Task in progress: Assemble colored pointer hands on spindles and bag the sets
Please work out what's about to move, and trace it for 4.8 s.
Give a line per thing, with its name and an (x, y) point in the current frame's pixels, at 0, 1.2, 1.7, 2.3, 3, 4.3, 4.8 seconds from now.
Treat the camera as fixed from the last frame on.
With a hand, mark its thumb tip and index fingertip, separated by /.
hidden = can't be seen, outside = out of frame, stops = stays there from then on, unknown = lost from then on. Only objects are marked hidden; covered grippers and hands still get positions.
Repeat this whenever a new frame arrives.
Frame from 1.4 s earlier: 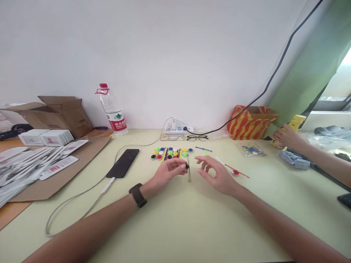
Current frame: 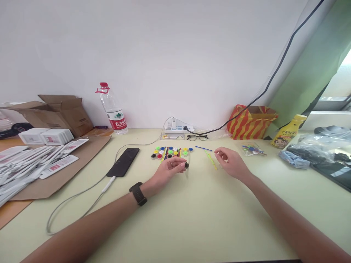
black pointer with round base: (187, 165) (185, 165) (184, 165) (186, 167) (187, 167) (193, 162) (211, 161)
green pointer hand: (212, 161) (213, 155) (216, 157) hidden hidden (190, 160) (187, 165)
green round spindle base: (185, 153) (185, 153) (185, 153) (185, 153) (185, 153) (185, 153) (188, 177)
left hand: (185, 165)/(187, 163) (185, 163)/(185, 165) (185, 162)/(184, 166) (187, 164)/(186, 167) (186, 165)/(186, 167) (190, 173)/(189, 164) (192, 182)/(191, 178)
right hand: (216, 155)/(214, 156) (215, 157)/(207, 155) (210, 156)/(208, 157) (205, 162)/(197, 160) (202, 164)/(192, 161) (197, 165)/(195, 163) (213, 162)/(215, 163)

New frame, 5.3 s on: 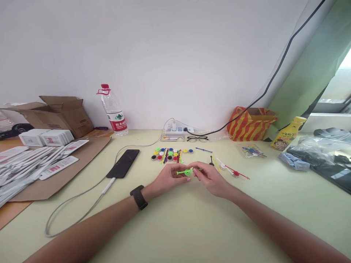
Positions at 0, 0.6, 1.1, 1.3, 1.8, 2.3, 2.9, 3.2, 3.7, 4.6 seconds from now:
left hand: (192, 179)/(194, 172) (191, 176)/(191, 173) (190, 176)/(187, 175) (188, 172)/(187, 173) (187, 172)/(187, 167) (186, 170)/(186, 166) (188, 175)/(188, 170) stops
right hand: (194, 170)/(189, 171) (194, 174)/(193, 176) (194, 172)/(193, 176) (194, 170)/(193, 172) (200, 169)/(192, 158) (203, 162)/(208, 173) (192, 174)/(196, 173) (196, 172)/(198, 171) (200, 171)/(195, 166) (198, 167)/(198, 159)

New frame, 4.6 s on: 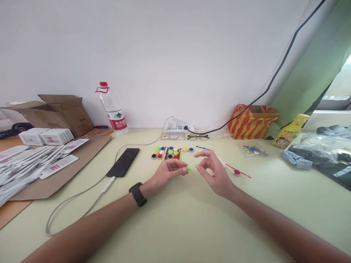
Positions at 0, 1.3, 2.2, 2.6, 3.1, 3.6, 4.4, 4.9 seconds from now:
green pointer hand: (189, 169) (188, 168) (186, 165) (187, 166) (188, 168) (189, 171) (194, 168) (217, 161)
green round spindle base: (188, 169) (187, 168) (186, 165) (187, 166) (188, 168) (189, 171) (194, 168) (217, 161)
yellow pointer hand: (218, 164) (218, 164) (218, 164) (219, 165) (217, 146) (184, 164) hidden hidden
left hand: (188, 171)/(188, 168) (188, 169)/(187, 166) (185, 165)/(186, 160) (185, 165)/(186, 163) (187, 167)/(188, 166) (189, 171)/(191, 169) stops
right hand: (198, 166)/(198, 158) (198, 165)/(201, 148) (216, 152)/(217, 154) (219, 163)/(219, 164) (216, 152)/(216, 151) (195, 174)/(190, 168) (195, 171)/(197, 170) (213, 158)/(212, 153)

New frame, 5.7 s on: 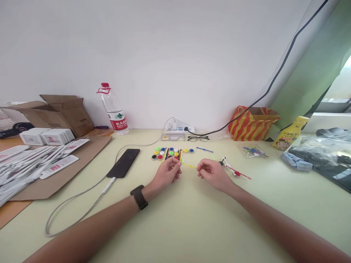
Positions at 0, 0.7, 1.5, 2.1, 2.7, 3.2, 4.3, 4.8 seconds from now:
yellow pointer hand: (189, 167) (180, 171) (200, 172) (187, 166) (187, 172) (186, 171) (187, 173) (189, 172)
yellow round spindle base: (186, 150) (186, 150) (191, 178) (188, 176) (187, 172) (186, 171) (187, 173) (189, 172)
left hand: (183, 162)/(180, 167) (188, 172)/(186, 175) (192, 184)/(189, 176) (194, 182)/(190, 177) (193, 176)/(191, 171) (190, 176)/(190, 170) (190, 177)/(190, 172) (190, 175)/(189, 175)
right hand: (200, 172)/(199, 172) (196, 168)/(191, 156) (204, 158)/(211, 174) (200, 165)/(198, 167) (197, 171)/(194, 170) (198, 174)/(193, 177) (197, 175)/(194, 179) (197, 171)/(192, 172)

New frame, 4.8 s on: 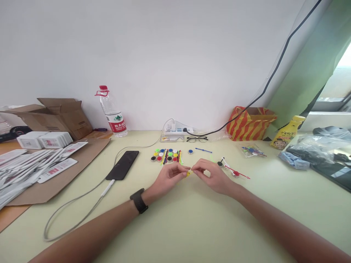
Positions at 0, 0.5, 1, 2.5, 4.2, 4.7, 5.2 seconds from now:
yellow pointer hand: (189, 172) (188, 171) (187, 169) (190, 173) (218, 162) stops
yellow round spindle base: (188, 172) (187, 169) (187, 169) (189, 171) (217, 162) stops
blue pointer hand: (203, 150) (203, 150) (203, 150) (203, 150) (201, 149) (196, 141) (195, 146)
left hand: (190, 175)/(189, 176) (187, 171)/(187, 167) (188, 170)/(186, 167) (190, 173)/(188, 170) unknown
right hand: (197, 171)/(192, 173) (197, 173)/(192, 157) (199, 162)/(207, 169) (196, 170)/(197, 169) (204, 151)/(203, 150) (197, 143)/(196, 145) (193, 151)/(195, 152)

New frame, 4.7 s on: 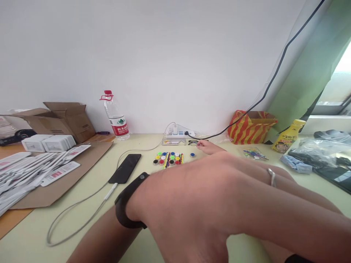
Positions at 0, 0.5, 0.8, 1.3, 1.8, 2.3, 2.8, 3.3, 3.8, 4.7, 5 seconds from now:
blue pointer hand: (197, 144) (197, 149) (196, 151) (191, 151) (188, 144) (184, 136) (188, 137) (187, 142) (188, 142) (188, 137) (185, 136)
blue round spindle base: (192, 154) (192, 154) (192, 154) (191, 154) (188, 149) (185, 143) (187, 144) (187, 145) (188, 142) (187, 137) (184, 135)
right hand: (199, 146)/(198, 147) (195, 153)/(197, 155) (193, 156)/(193, 154) (194, 157)/(193, 154) (188, 149)/(188, 146) (192, 139)/(182, 135) (192, 146)/(188, 135) (193, 150)/(189, 143) (189, 148)/(190, 142) (191, 141)/(193, 143) (194, 128)/(191, 122)

